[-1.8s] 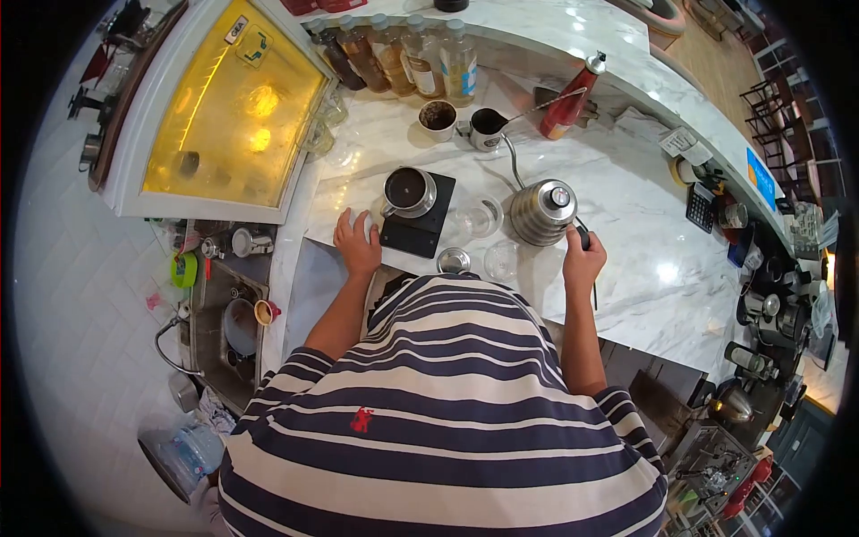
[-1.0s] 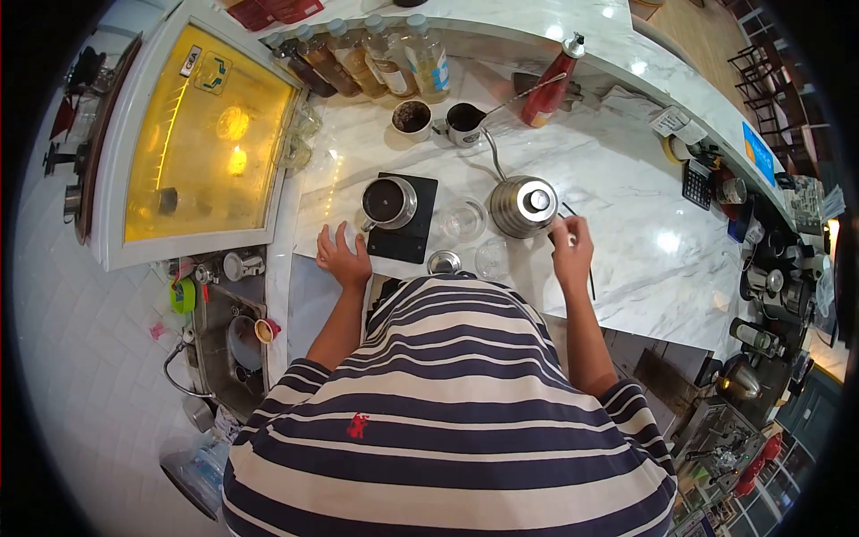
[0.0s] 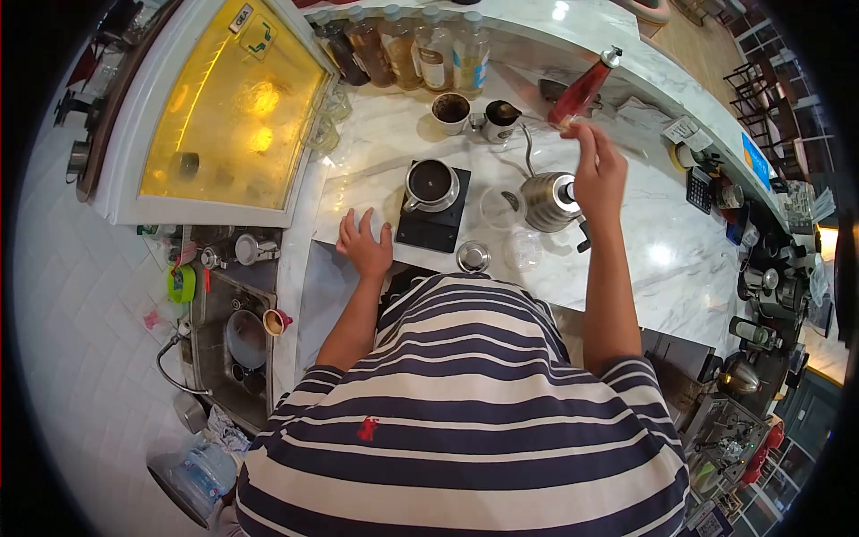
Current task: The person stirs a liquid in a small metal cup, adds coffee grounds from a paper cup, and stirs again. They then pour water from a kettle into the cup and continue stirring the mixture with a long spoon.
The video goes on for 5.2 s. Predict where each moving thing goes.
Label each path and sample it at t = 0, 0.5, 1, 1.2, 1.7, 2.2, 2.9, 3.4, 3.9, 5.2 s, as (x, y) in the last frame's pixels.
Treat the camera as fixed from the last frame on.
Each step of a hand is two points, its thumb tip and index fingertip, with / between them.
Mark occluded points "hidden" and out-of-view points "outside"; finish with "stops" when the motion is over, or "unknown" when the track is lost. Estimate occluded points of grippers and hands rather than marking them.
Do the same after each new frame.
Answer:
long metal bar spoon: (557, 126) (480, 217) (456, 228) (459, 226) (453, 227) (454, 217) (451, 224) (457, 219) (460, 229) (450, 227)
left hand: (387, 226)/(370, 209) (376, 198)/(364, 177) stops
right hand: (583, 129)/(573, 124) (483, 226)/(477, 214) (464, 234)/(452, 222) (468, 236)/(458, 222) (460, 233)/(451, 223) (460, 225)/(450, 215) (455, 228)/(446, 217) (458, 230)/(451, 219) (463, 236)/(455, 225) (454, 236)/(446, 222)

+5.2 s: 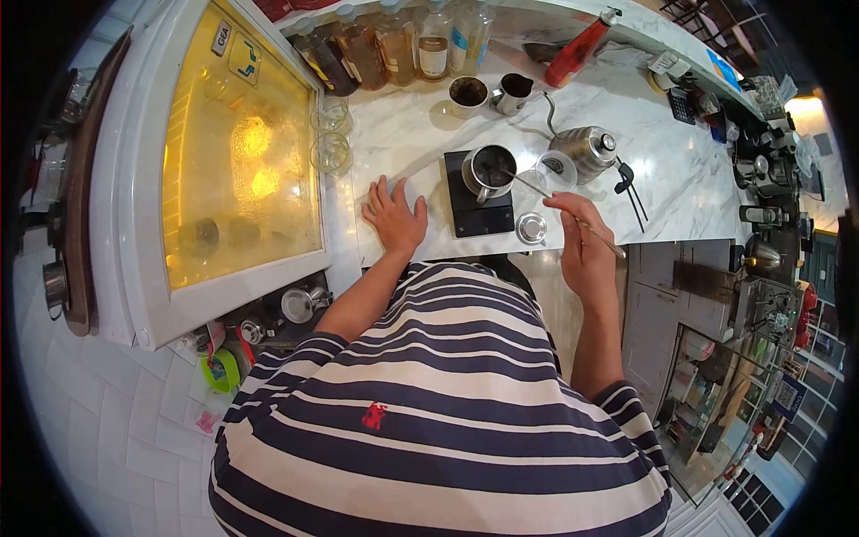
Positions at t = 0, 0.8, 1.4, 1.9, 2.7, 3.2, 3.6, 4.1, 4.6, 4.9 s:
long metal bar spoon: (560, 204) (559, 205) (565, 209) (554, 208) (556, 200) (564, 210) (567, 200) (570, 192) (577, 178) (582, 175)
right hand: (565, 211)/(554, 201) (565, 210)/(554, 200) (567, 216)/(559, 204) (558, 216)/(549, 205) (561, 211)/(551, 200) (569, 217)/(560, 206) (575, 209)/(563, 200) (579, 197)/(567, 190) (580, 184)/(572, 177) (584, 181)/(575, 174)

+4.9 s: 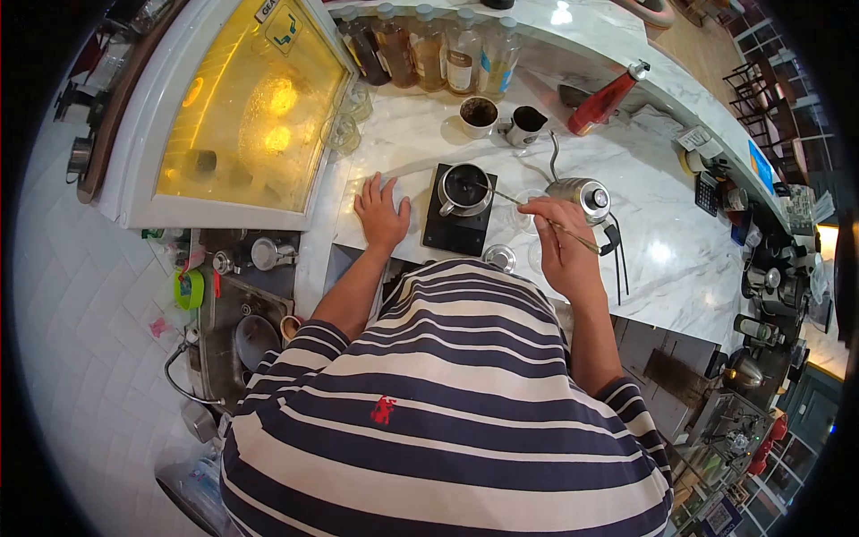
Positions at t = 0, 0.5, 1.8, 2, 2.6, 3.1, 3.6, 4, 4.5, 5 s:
long metal bar spoon: (534, 212) (536, 204) (540, 194) (541, 202) stops
left hand: (406, 200)/(393, 178) (406, 200)/(393, 179) (449, 216)/(441, 214) stops
right hand: (535, 218)/(528, 209) (539, 210)/(531, 201) (544, 203)/(537, 192) (548, 206)/(534, 200) (541, 206)/(533, 197) (544, 210)/(536, 201) (546, 213)/(540, 206) (545, 215)/(537, 205) (540, 216)/(532, 204) (536, 210)/(529, 199)

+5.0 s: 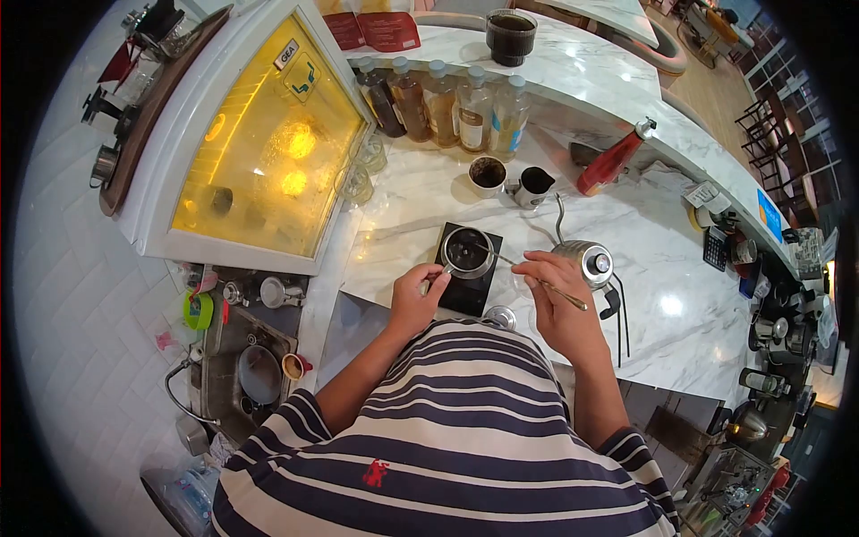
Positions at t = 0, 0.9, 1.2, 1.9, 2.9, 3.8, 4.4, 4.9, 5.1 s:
long metal bar spoon: (530, 274) (544, 278) (558, 283) (569, 268) (559, 227) (442, 259) (441, 274) stops
white paper cup of coffee grounds: (486, 176) (486, 176) (486, 176) (486, 176) (461, 169) (388, 221) (385, 227) stops
left hand: (446, 277)/(443, 272) (446, 279)/(443, 272) (444, 278)/(442, 270) (414, 244)/(413, 236) (470, 190)/(457, 143) (410, 245)/(386, 187) (406, 251)/(380, 189) stops
right hand: (528, 282)/(521, 271) (548, 289)/(542, 279) (571, 292)/(556, 286) (619, 293)/(601, 282) (603, 260)/(587, 246) (480, 289)/(469, 277) (463, 290)/(447, 278) stops

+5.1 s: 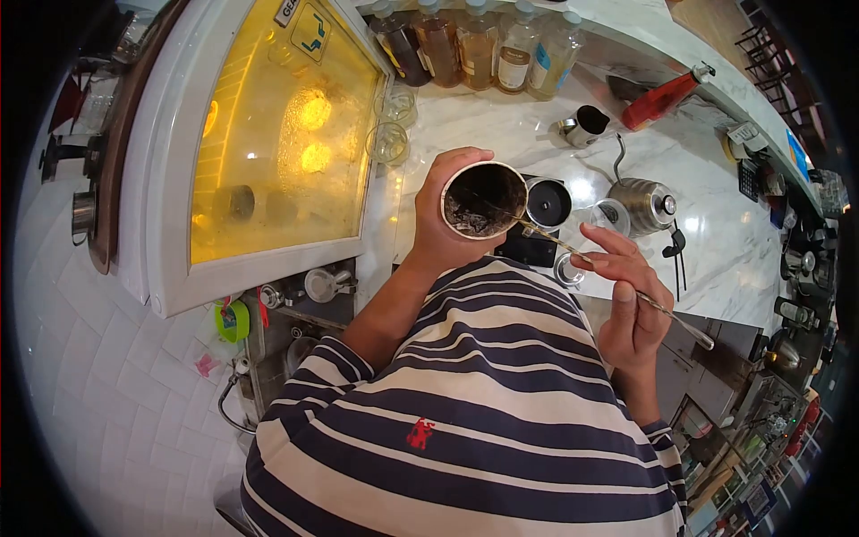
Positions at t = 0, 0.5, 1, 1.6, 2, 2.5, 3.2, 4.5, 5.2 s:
long metal bar spoon: (591, 262) (595, 267) (599, 268) (605, 247) (614, 234) (631, 243) (623, 244) (616, 261) (619, 262)
white paper cup of coffee grounds: (483, 200) (489, 213) (490, 214) (495, 206) (497, 199) (482, 182) (481, 187) (469, 229) (467, 232)
left hand: (507, 222)/(477, 155) (510, 234)/(492, 172) (507, 235)/(493, 172) (505, 234)/(500, 170) (503, 224)/(496, 163) (503, 205)/(479, 153) (500, 210)/(476, 158) (486, 251)/(463, 203) (483, 252)/(460, 205)
right hand: (615, 275)/(594, 263) (614, 281)/(597, 270) (637, 283)/(606, 275) (667, 259)/(636, 251) (690, 256)/(665, 247) (661, 261)/(637, 249) (637, 259)/(619, 247) (628, 272)/(616, 260) (632, 272)/(619, 259)

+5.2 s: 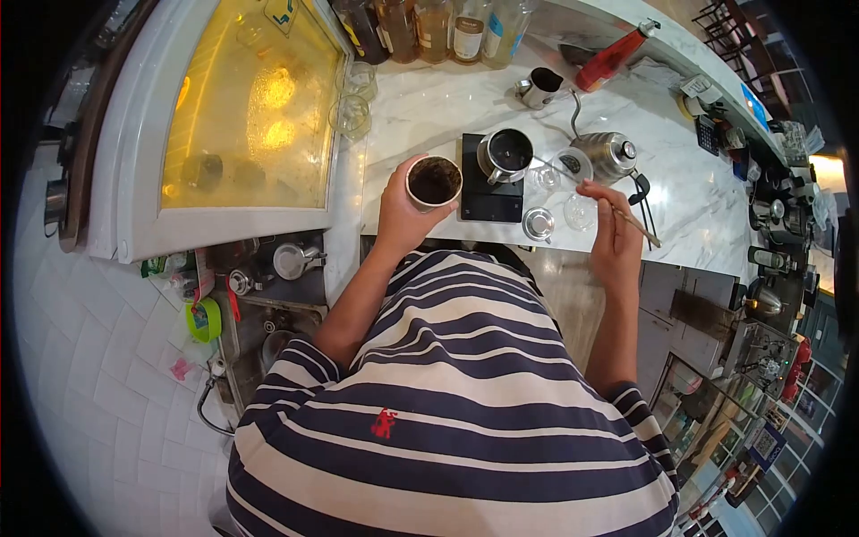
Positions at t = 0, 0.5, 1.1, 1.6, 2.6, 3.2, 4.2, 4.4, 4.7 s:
long metal bar spoon: (587, 189) (587, 185) (596, 178) (599, 169) (597, 161) (599, 163) (641, 159) (637, 172) (628, 188)
white paper cup of coffee grounds: (434, 184) (440, 175) (456, 182) (456, 163) (457, 152) (457, 156) (478, 147) (485, 152) (489, 161)
left hand: (451, 202)/(425, 157) (467, 194)/(432, 148) (481, 197)/(443, 154) (483, 177)/(442, 136) (485, 169)/(443, 126) (479, 174)/(442, 130) (491, 164)/(459, 115) (501, 170)/(463, 118) (510, 176)/(467, 126)
right hand: (601, 198)/(586, 188) (597, 190)/(583, 182) (603, 184)/(592, 176) (606, 174)/(594, 169) (605, 167)/(593, 161) (601, 169)/(594, 164) (691, 176)/(668, 164) (690, 185)/(666, 172) (655, 190)/(633, 185)

